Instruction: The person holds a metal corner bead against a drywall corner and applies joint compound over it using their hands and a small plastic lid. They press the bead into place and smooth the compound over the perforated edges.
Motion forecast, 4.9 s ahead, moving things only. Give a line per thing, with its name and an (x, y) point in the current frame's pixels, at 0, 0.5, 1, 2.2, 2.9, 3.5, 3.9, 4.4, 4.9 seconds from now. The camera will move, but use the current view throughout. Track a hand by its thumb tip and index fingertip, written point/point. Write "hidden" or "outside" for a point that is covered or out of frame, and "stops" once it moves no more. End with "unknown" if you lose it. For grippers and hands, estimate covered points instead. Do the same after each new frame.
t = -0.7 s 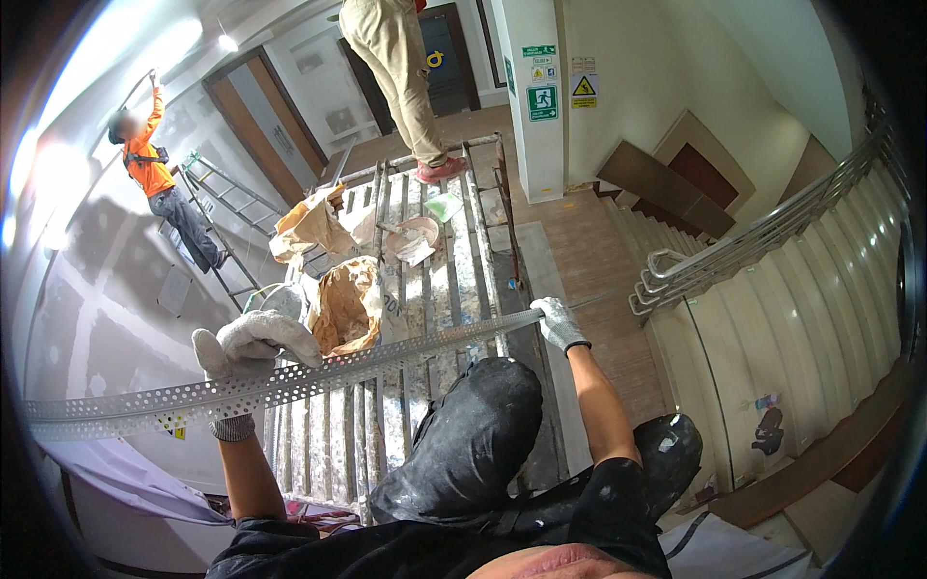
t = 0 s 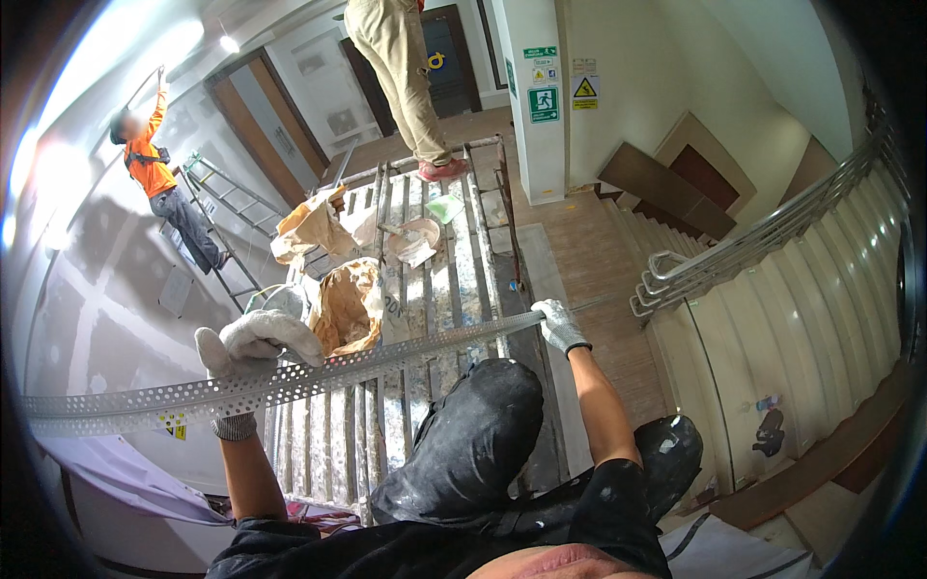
perforated metal corner bead: (350, 368) (351, 367) (351, 366) (351, 368) (349, 374) (389, 369) (383, 354) (353, 332) (348, 301)
right hand: (546, 319)/(536, 308) (544, 318)/(534, 309) (546, 317)/(535, 309) (546, 317)/(535, 308) (547, 312)/(535, 301) (527, 262)/(514, 252) (473, 233)/(465, 228) (414, 232)/(409, 227) (398, 224)/(390, 222)

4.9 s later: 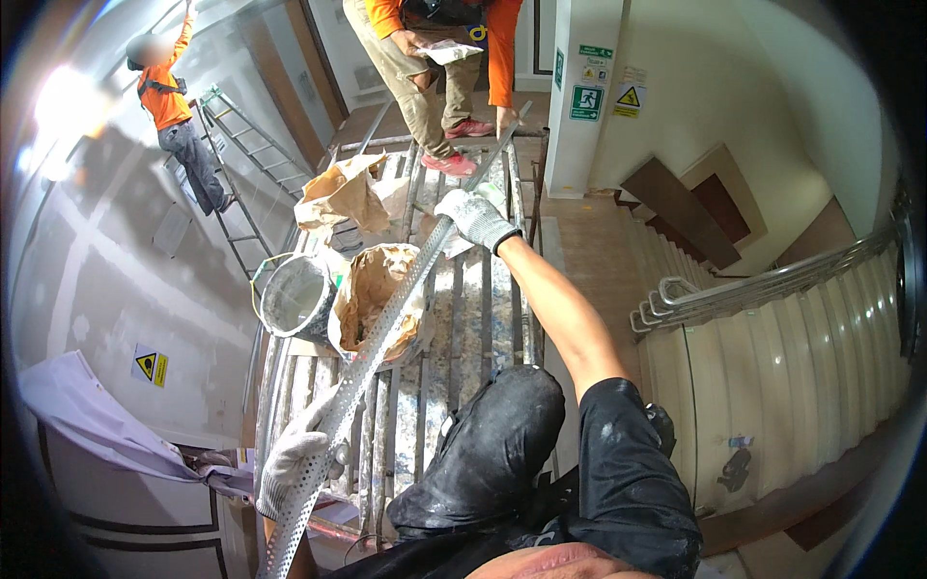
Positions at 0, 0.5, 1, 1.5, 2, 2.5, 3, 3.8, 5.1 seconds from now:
perforated metal corner bead: (397, 304) (380, 235) (401, 138) outside hidden hidden hidden hidden hidden
left hand: (325, 434)/(340, 395) (311, 317)/(341, 292) (461, 36)/(482, 43) outside unknown
right hand: (450, 217)/(440, 213) (467, 167)/(457, 128) (375, 481)/(280, 454) unknown

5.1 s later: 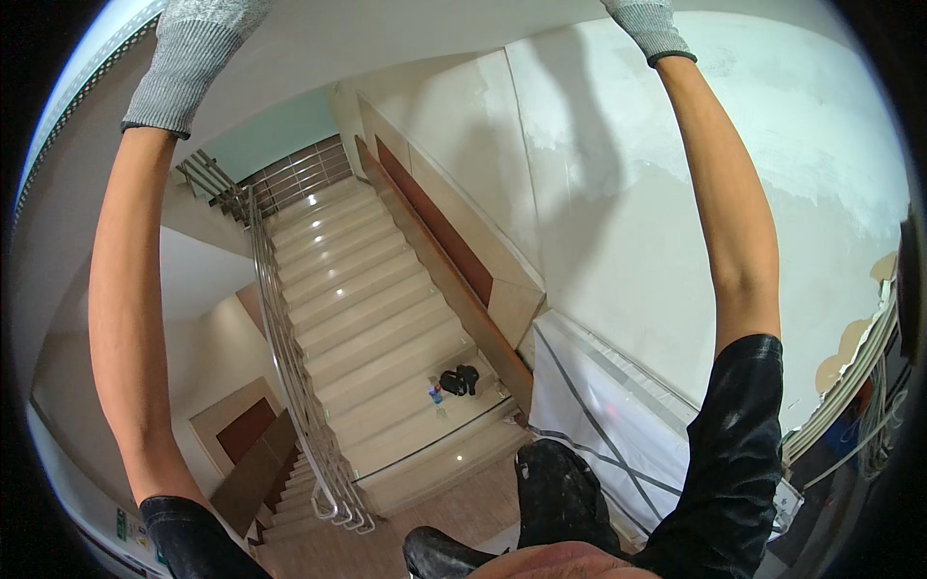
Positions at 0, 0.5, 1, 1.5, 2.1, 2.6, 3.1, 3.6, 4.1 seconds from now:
perforated metal corner bead: (109, 61) (105, 63) (87, 81) hidden (107, 54) (125, 42) (129, 32) (133, 26) (89, 71)

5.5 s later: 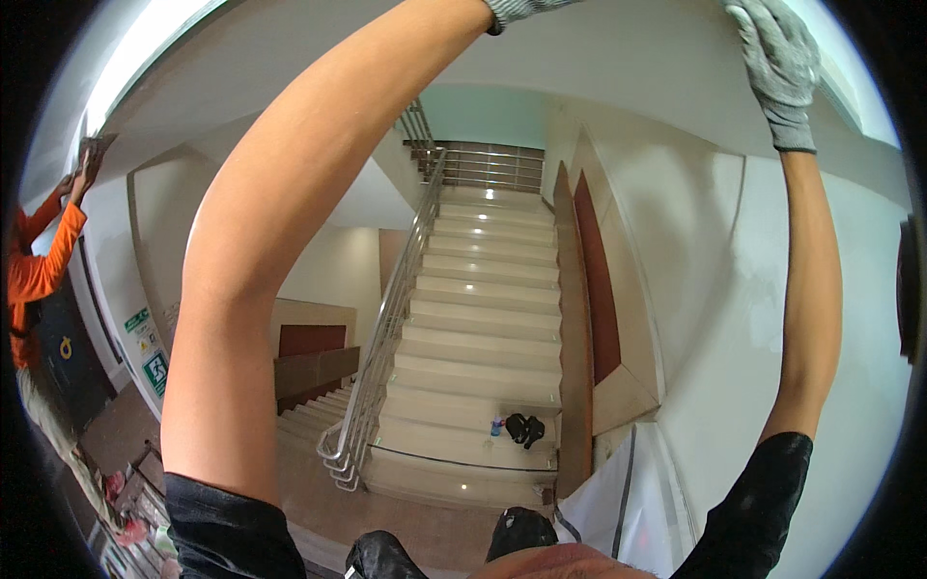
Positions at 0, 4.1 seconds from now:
left hand: outside (289, 538)/(281, 522)

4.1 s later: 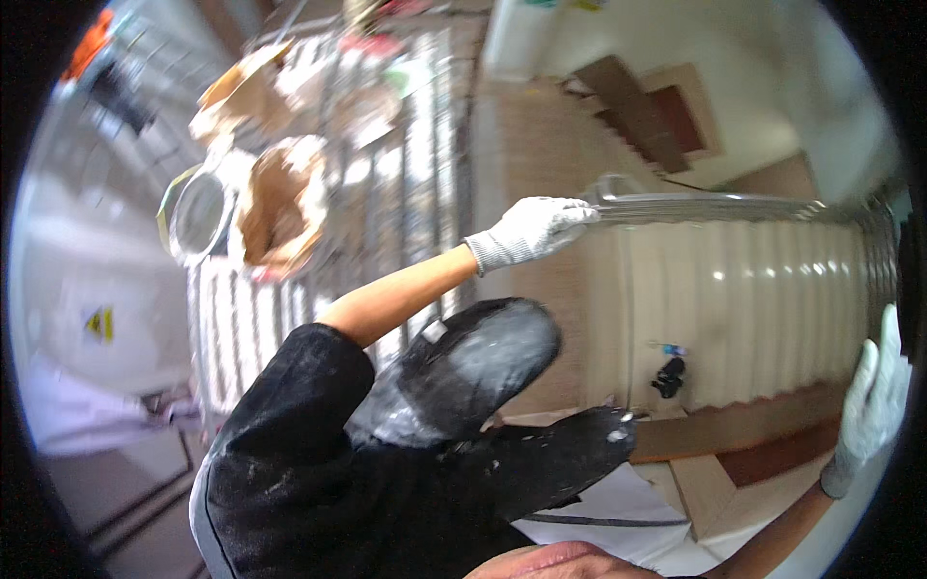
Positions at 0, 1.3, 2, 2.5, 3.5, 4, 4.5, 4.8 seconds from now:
wide flat plastic scraper: (369, 127) (368, 138) (403, 183) (408, 163) (395, 170) (413, 168) (431, 162) (417, 179)
putty knife with handle: hidden (350, 101) (350, 101) (364, 169) (377, 154) (396, 151) (384, 128) (396, 148)
small pink bowl of joint compound: (366, 109) (366, 109) (378, 157) stops
left hand: (571, 234)/(588, 217) (386, 239)/(376, 217) (367, 200)/(355, 176) (355, 164)/(343, 165) (376, 148)/(372, 154) (395, 158)/(393, 166) (383, 160)/(372, 143) (377, 179)/(377, 155)

